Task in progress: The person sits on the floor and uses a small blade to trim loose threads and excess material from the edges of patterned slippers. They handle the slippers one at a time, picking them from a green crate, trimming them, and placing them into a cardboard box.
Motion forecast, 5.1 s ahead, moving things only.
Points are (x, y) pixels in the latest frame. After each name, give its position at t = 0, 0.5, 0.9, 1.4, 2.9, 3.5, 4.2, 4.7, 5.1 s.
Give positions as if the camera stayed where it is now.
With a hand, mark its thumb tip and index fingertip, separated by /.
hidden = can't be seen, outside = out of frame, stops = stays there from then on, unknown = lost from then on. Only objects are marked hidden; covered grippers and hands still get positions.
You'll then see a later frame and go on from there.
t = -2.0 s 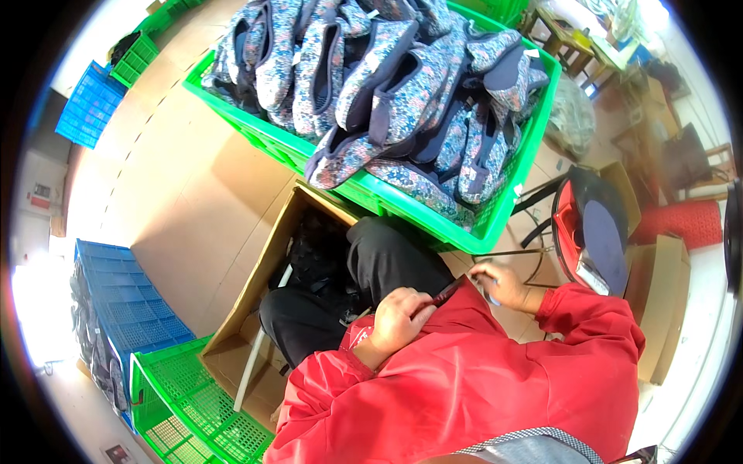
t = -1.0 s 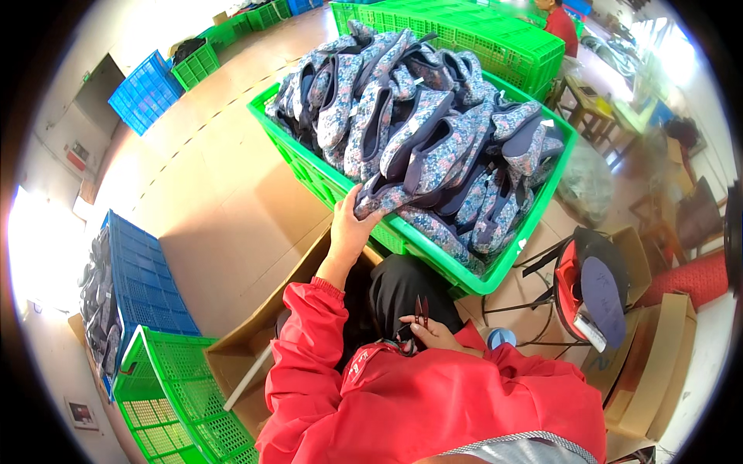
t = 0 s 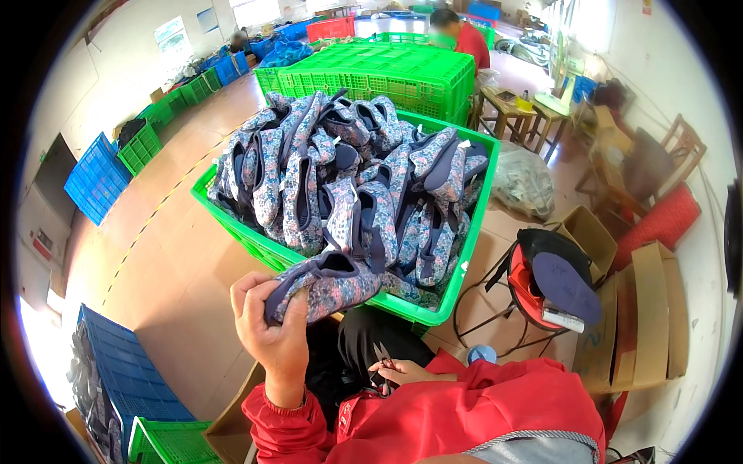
floral slipper with navy lining: (325, 287) (298, 334) (293, 436) (325, 432) (320, 422) (302, 441) (306, 445) (318, 450) (334, 439)
small trimming scissors: (384, 364) (386, 374) (339, 389) (336, 393) (338, 414) (335, 387) (333, 402) (324, 378) (329, 396)
left hand: (299, 295)/(280, 288) (234, 328)/(218, 304) (284, 404)/(292, 377) (319, 403)/(311, 390) (312, 397)/(315, 400) (316, 425)/(301, 422) (333, 425)/(321, 416) (299, 421)/(304, 425) (306, 412)/(313, 415)
right hand: (380, 371)/(370, 371) (389, 377)/(378, 373) (349, 390)/(336, 387) (335, 410)/(327, 400) (332, 405)/(336, 410) (336, 387)/(333, 387) (330, 410)/(334, 406) (312, 373)/(294, 372) (330, 391)/(323, 392)

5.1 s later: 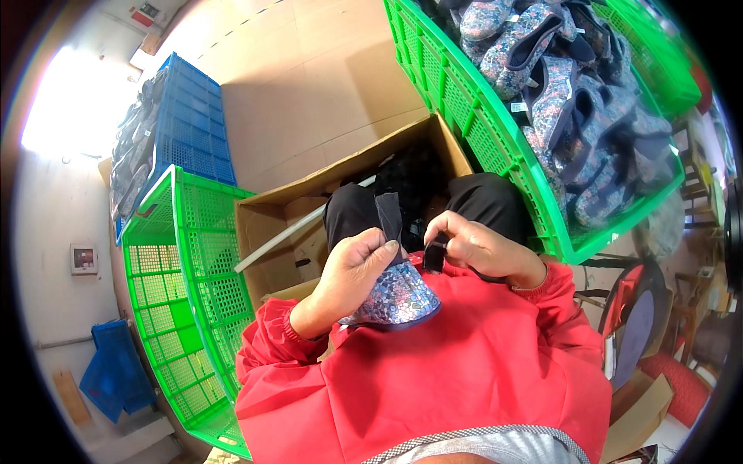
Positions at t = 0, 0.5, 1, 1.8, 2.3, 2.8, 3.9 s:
floral slipper with navy lining: (391, 295) (404, 295) (412, 292) (416, 289) (418, 287) (421, 287) (400, 264)
small trimming scissors: (437, 249) (430, 256) (438, 255) (442, 254) (443, 254) (447, 246) (457, 219)
left hand: (390, 248)/(394, 256) (408, 244)/(413, 240) (424, 240)/(431, 235) (435, 230)/(447, 223) (437, 232)/(449, 226) (434, 227)/(445, 221) (405, 237)/(404, 220)
right hand: (448, 247)/(427, 239) (437, 265)/(435, 249) (444, 266)/(443, 247) (448, 260)/(449, 247) (450, 258)/(452, 250) (454, 250)/(454, 246) (440, 232)/(436, 217)

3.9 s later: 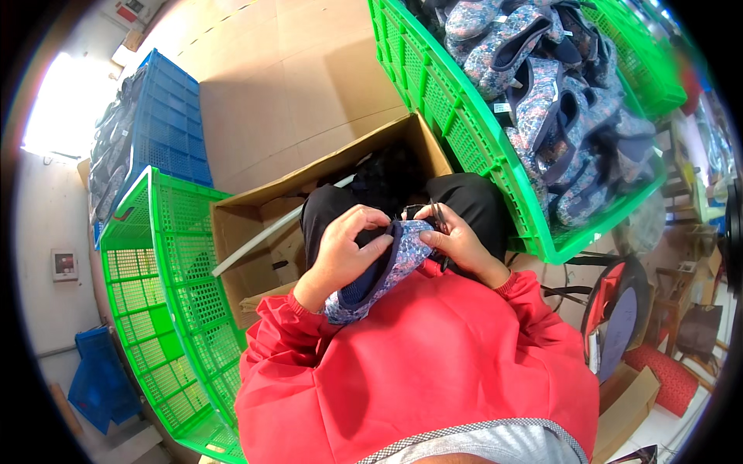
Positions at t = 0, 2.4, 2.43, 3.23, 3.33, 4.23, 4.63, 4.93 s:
floral slipper with navy lining: (381, 267) (382, 265) (382, 265) (388, 268) (388, 268) (366, 231) (385, 217) (386, 223)
small trimming scissors: (439, 220) (424, 235) (424, 236) (432, 203) (437, 203) (405, 219) (407, 176) (417, 176)
left hand: (386, 239)/(385, 222) (405, 248)/(409, 248) (406, 250)/(410, 248) (410, 256)/(415, 253) (408, 254)/(412, 250) (360, 204)/(360, 201) (370, 198)/(369, 176) (363, 197)/(367, 155)
right hand: (421, 234)/(417, 219) (429, 237)/(431, 234) (430, 238)/(432, 235) (429, 207)/(430, 199) (422, 217)/(422, 201) (392, 240)/(400, 188) (392, 197)/(398, 151) (406, 192)/(402, 158)

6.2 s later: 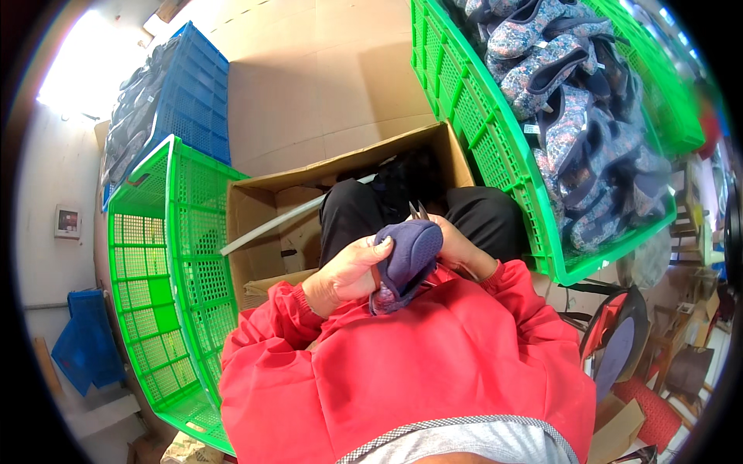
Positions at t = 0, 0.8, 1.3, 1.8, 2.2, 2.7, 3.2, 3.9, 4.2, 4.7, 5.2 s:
floral slipper with navy lining: (405, 262) (379, 224) (358, 243) (358, 251) (358, 250) (336, 240) (362, 262) (368, 265) stops
small trimming scissors: (419, 213) (430, 223) (394, 233) (397, 239) (398, 239) (409, 231) (410, 245) (410, 251) (403, 248) (399, 247) (411, 250)
left hand: (390, 238)/(415, 237) (401, 227)/(397, 219) (363, 228)/(351, 231) (335, 244)/(327, 239) (324, 240)/(319, 241) (297, 235)/(302, 225) (360, 257)/(357, 235) (386, 240)/(381, 238) (387, 239)/(383, 237) (387, 238)/(384, 238) (387, 221)/(391, 215)
right hand: (408, 230)/(401, 227) (408, 238)/(411, 224) (374, 249)/(386, 245) (378, 249)/(390, 246) (382, 246)/(394, 247) (394, 239)/(390, 238) (395, 272)/(395, 248) (414, 255)/(407, 245) (410, 251)/(403, 245) (404, 252)/(401, 246) (403, 259)/(400, 245)

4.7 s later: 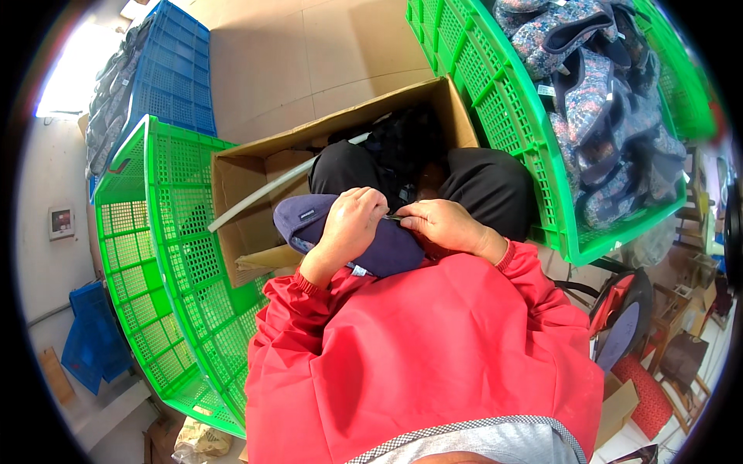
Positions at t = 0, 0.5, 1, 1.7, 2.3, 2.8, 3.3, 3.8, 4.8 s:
floral slipper with navy lining: (362, 238) (360, 240) (359, 213) (358, 215) (369, 222) (381, 231) (383, 240) (393, 252) (390, 248)
small trimming scissors: (397, 217) (411, 219) (417, 194) (438, 186) (427, 177) (437, 206) (442, 220) (422, 228) (442, 230)
left hand: (384, 208)/(380, 207) (383, 188)/(388, 181) (361, 233)/(364, 210) (333, 225)/(324, 212) (350, 228)/(345, 197) (372, 230)/(383, 204) (385, 220)/(383, 220) (406, 227)/(401, 226) (399, 195)/(406, 168)
right hand: (403, 222)/(400, 215) (402, 230)/(399, 214) (410, 201)/(398, 203) (420, 189)/(413, 196) (406, 188)/(404, 188) (417, 216)/(411, 208) (424, 234)/(416, 222) (428, 227)/(421, 228) (435, 247)/(424, 231)

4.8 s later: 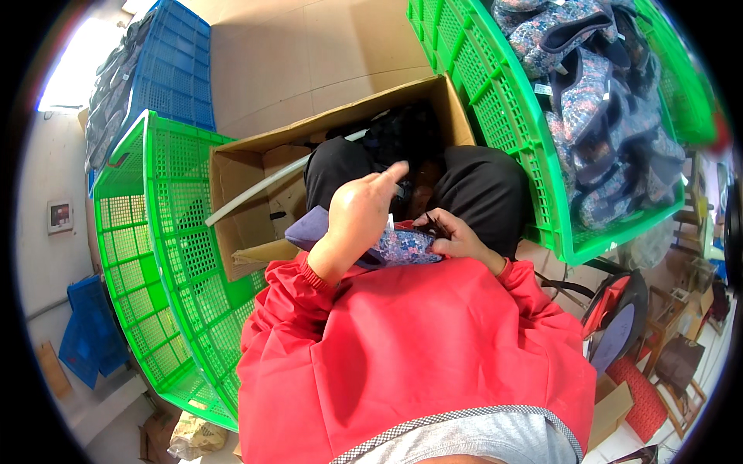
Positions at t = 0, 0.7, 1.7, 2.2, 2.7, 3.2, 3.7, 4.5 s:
floral slipper with navy lining: (383, 244) (383, 189) (371, 214) (349, 224) (361, 204) (374, 184) (375, 180) (389, 212)
small trimming scissors: (435, 227) (477, 197) (414, 207) (376, 214) (384, 213) (405, 177) (407, 165) hidden
left hand: (393, 192)/(400, 165) (385, 213)/(382, 202) (347, 198)/(351, 205) (331, 190)/(347, 191) (338, 175)/(352, 177) (348, 165)/(359, 165) (350, 162)/(360, 160) (372, 191)/(381, 196)
right hand: (428, 244)/(418, 227) (447, 206)/(449, 196) (363, 231)/(368, 212) (355, 242)/(349, 211) (359, 240)/(365, 201) (388, 193)/(383, 178) (399, 177)/(384, 173) (395, 221)/(398, 201)

